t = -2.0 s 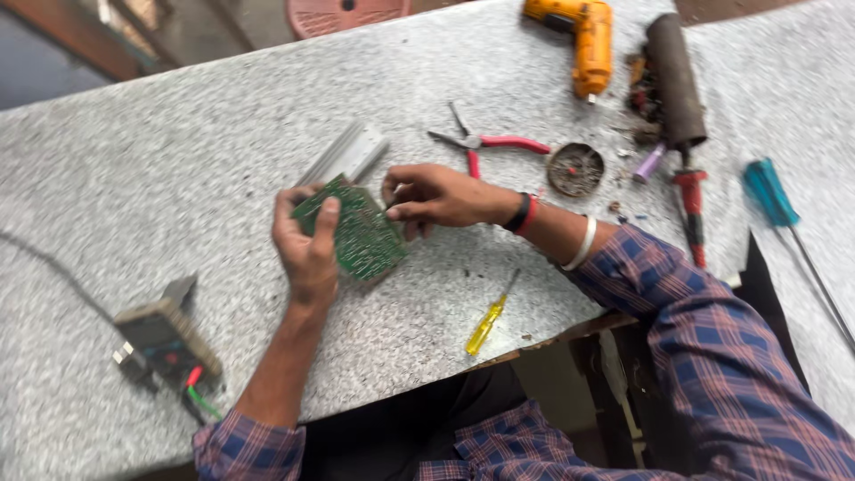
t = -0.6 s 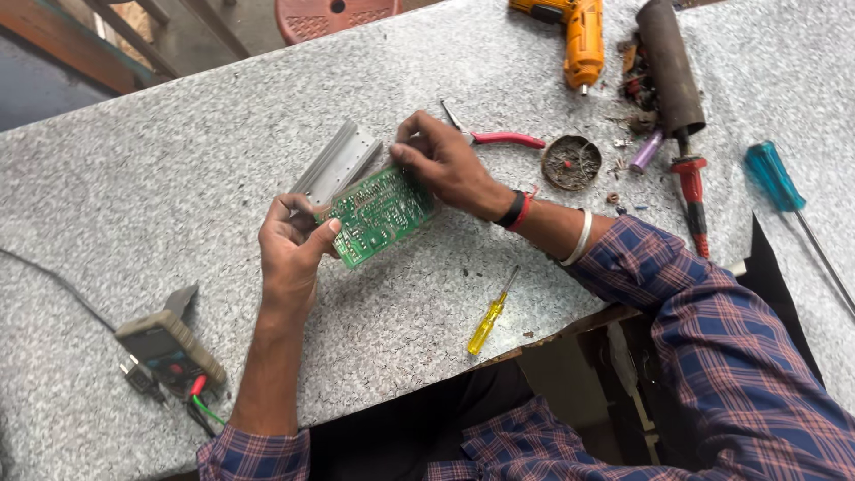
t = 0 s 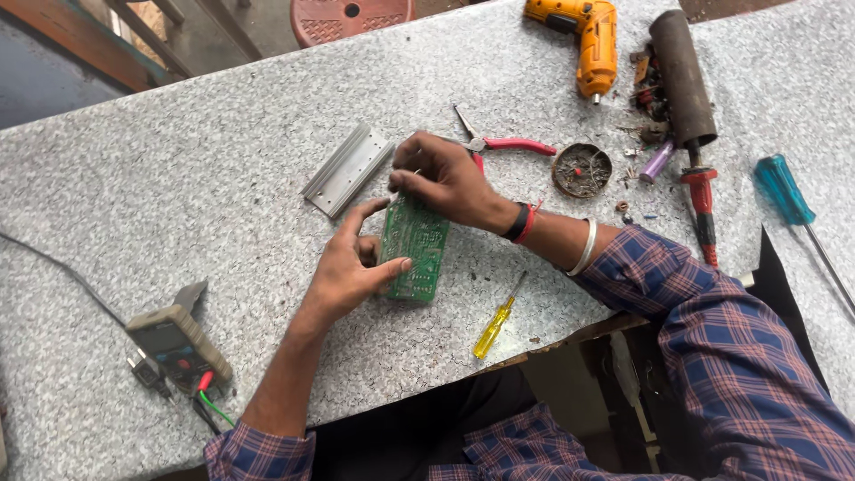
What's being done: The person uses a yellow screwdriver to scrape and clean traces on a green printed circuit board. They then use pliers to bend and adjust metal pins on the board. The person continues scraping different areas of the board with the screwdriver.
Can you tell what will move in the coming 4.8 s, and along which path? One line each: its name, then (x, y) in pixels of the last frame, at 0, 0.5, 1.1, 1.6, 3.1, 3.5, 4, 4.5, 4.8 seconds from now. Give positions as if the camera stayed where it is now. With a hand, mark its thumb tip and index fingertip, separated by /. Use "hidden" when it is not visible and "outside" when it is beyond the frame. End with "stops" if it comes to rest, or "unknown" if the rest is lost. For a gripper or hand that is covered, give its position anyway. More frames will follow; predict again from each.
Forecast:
green printed circuit board: (413, 249) (388, 224) (389, 245) (378, 263) (375, 254) (370, 254) (369, 263) (371, 267) (375, 267)
left hand: (406, 266)/(387, 205) (382, 233)/(369, 211) (385, 229)/(363, 227) (379, 222)/(376, 207) (372, 209)/(370, 196) (365, 208)/(365, 199) (363, 216)/(361, 207) (369, 213)/(366, 219) (373, 211)/(368, 215)
right hand: (398, 177)/(400, 167) (402, 163)/(399, 158) (399, 182)/(398, 170) (392, 202)/(375, 198) (390, 200)/(382, 198) (388, 202)/(380, 201) (383, 205)/(376, 196) (386, 209)/(379, 201) (385, 212)/(381, 204)

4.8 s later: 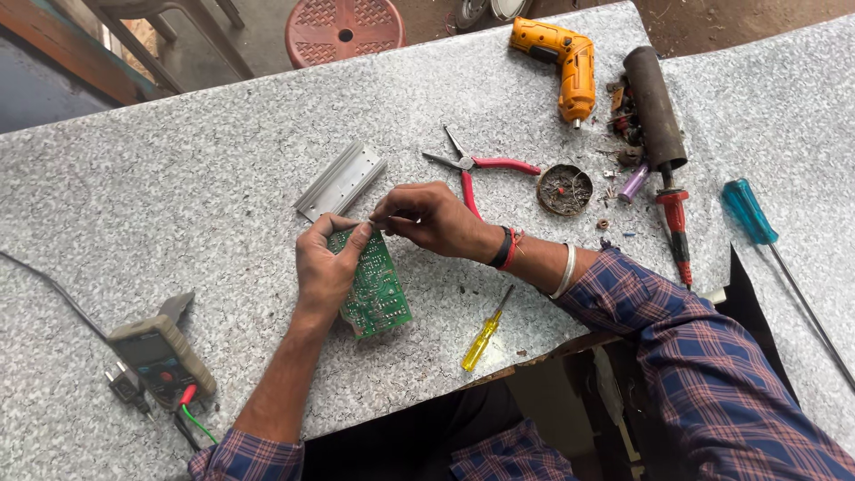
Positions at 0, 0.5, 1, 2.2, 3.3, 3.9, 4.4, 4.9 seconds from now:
left hand: (370, 226)/(364, 230) (371, 225)/(366, 230) (375, 226)/(371, 231) (372, 221)/(370, 227) (358, 216)/(359, 223) (365, 222)/(362, 229) (352, 232)/(350, 238) (361, 237)/(350, 236)
right hand: (381, 228)/(378, 220) (386, 238)/(383, 234) (391, 219)/(383, 212) (391, 228)/(384, 222) (391, 220)/(382, 214) (395, 223)/(383, 216) (383, 240)/(377, 232) (374, 249)/(377, 236)

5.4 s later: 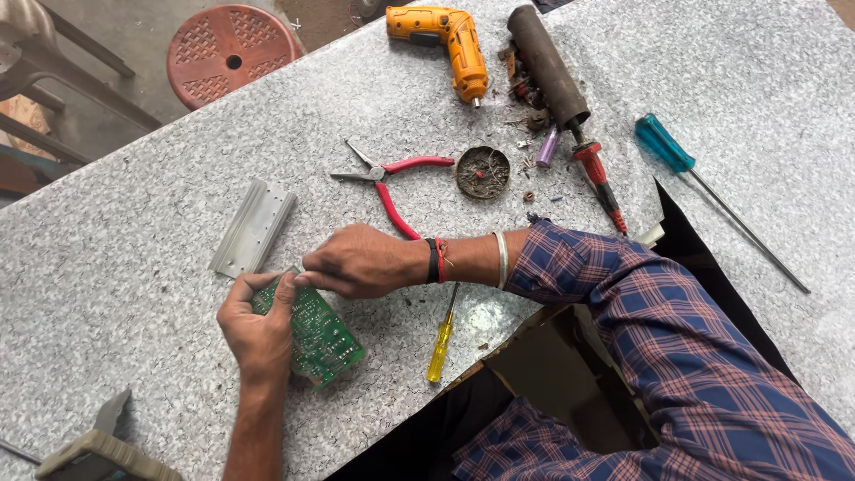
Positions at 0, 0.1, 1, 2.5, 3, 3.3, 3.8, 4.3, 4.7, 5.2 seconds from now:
green printed circuit board: (309, 329) (312, 327) (322, 316) (325, 307) (323, 307) (327, 305) (323, 313) (320, 314) (325, 312) (327, 305)
left hand: (292, 274)/(284, 276) (291, 274)/(284, 276) (306, 263)/(300, 270) (304, 255)/(298, 262) (302, 255)/(297, 262) (307, 255)/(301, 261) (305, 258)/(297, 267) (299, 260)/(292, 267) (303, 260)/(298, 267) (300, 256)/(299, 263)
right hand: (303, 286)/(332, 275) (304, 283)/(331, 277) (312, 273)/(336, 262) (314, 264)/(341, 264) (316, 271)/(331, 256) (316, 259)/(343, 263) (313, 274)/(331, 260) (311, 254)/(335, 272) (317, 276)/(331, 257) (313, 251)/(340, 266)

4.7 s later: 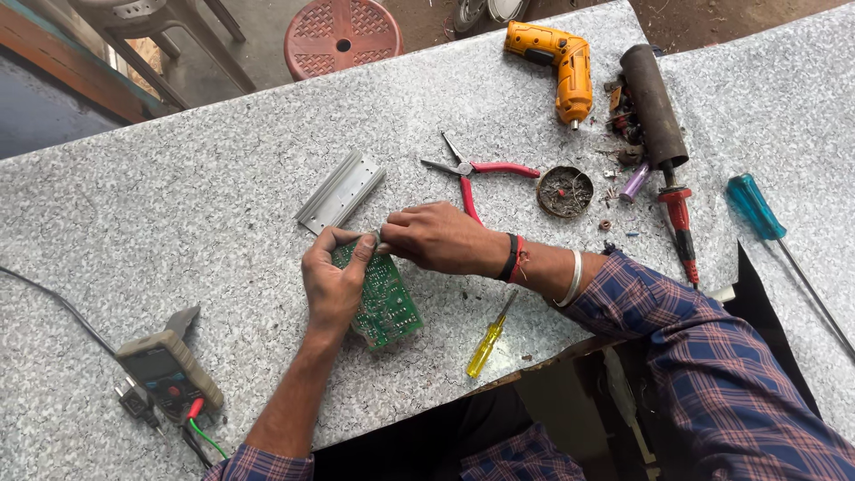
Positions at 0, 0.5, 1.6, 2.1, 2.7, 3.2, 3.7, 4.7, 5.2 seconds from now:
green printed circuit board: (378, 291) (381, 285) (377, 282) (381, 282) (376, 272) (375, 271) (385, 278) stops
small dark metal strip: hidden hidden hidden hidden hidden (390, 233) (390, 241) (383, 252) (380, 249)
left hand: (371, 237)/(363, 243) (370, 233)/(365, 239) (369, 230)/(363, 233) (370, 230)/(367, 234) (356, 221)/(351, 223) (365, 225)/(360, 219) (379, 232)/(371, 229) stops
right hand: (383, 254)/(398, 240) (383, 231)/(402, 252) (382, 246)/(398, 242) (385, 233)/(404, 245) (395, 221)/(392, 209) (403, 230)/(392, 225) (405, 246)/(390, 238) (402, 246)/(391, 245) (402, 248)/(393, 247)

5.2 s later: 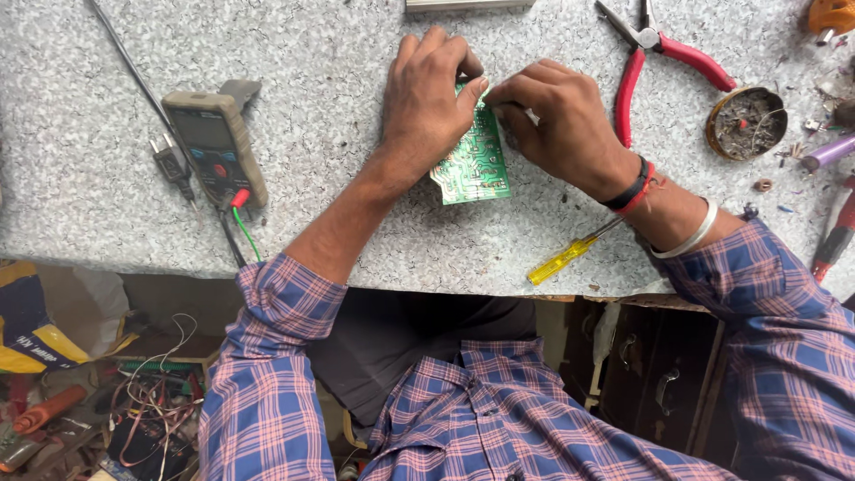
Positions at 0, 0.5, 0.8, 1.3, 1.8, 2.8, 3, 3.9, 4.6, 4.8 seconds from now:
green printed circuit board: (469, 142) (465, 138) (464, 138) (459, 138) (454, 139) (449, 143) (450, 142) (481, 115) stops
small yellow screwdriver: (577, 250) (577, 250) (577, 250) (536, 220) (562, 84) (549, 77) (551, 79) (577, 80) (548, 110) (542, 117)
small dark metal strip: (488, 98) (507, 84) (503, 69) (503, 69) (503, 69) (503, 69) (503, 69) hidden hidden hidden
left hand: (485, 86)/(470, 76) (480, 82)/(467, 74) (477, 80)/(466, 69) (473, 79)/(462, 69) (478, 86)/(464, 52) (443, 63)/(463, 37) (441, 55)/(461, 38) (472, 75)/(477, 28) (443, 45)/(469, 46) (440, 45)/(466, 46)
right hand: (504, 110)/(496, 103) (517, 104)/(511, 72) (552, 280)/(517, 236) (532, 236)/(514, 222) (539, 58)/(537, 79) (512, 86)/(499, 81) (516, 80)/(499, 88) (545, 76)/(524, 76) (515, 110)/(500, 110) (513, 116)/(498, 115)

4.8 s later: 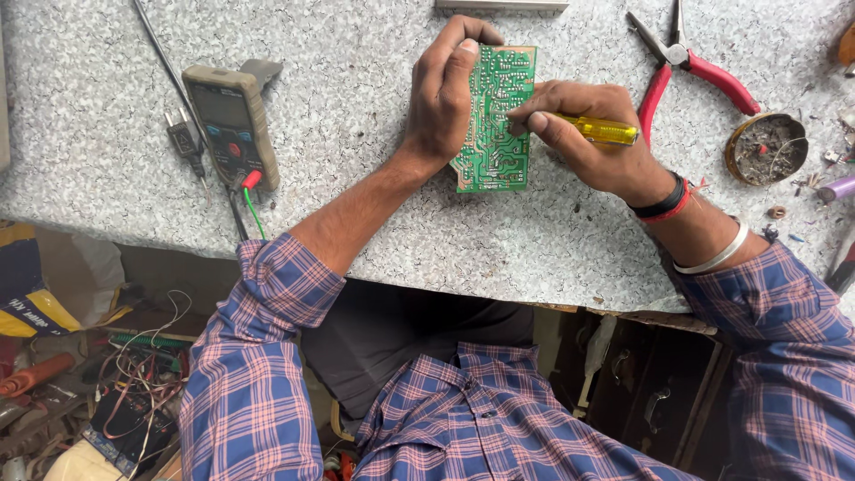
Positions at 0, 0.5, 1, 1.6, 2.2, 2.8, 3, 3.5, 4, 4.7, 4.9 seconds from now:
green printed circuit board: (493, 119) (495, 117) (492, 117) (491, 116) (493, 119) (494, 119) (493, 120) (492, 118) (492, 119) (477, 124) (470, 126)
small yellow screwdriver: (564, 124) (568, 119) (566, 121) (565, 122) (570, 115) (573, 115) (571, 119) (572, 117) (567, 121) (549, 122) (546, 130)
left hand: (466, 43)/(491, 47) (467, 44)/(491, 47) (463, 44)/(487, 47) (462, 44)/(487, 47) (470, 48)/(486, 48) (472, 52)/(488, 51) (483, 59)/(488, 49) (481, 57)/(487, 51) (477, 57)/(485, 49) (466, 60)/(476, 54) (459, 61)/(470, 52)
right hand: (533, 121)/(517, 119) (533, 118)/(517, 113) (530, 120)/(516, 120) (529, 122)/(512, 124) (540, 105)/(521, 111) (539, 104)/(523, 109) (538, 106)/(524, 113) (537, 107)/(522, 110) (533, 109)/(519, 120) (518, 114)/(501, 118) (511, 123)/(496, 131)

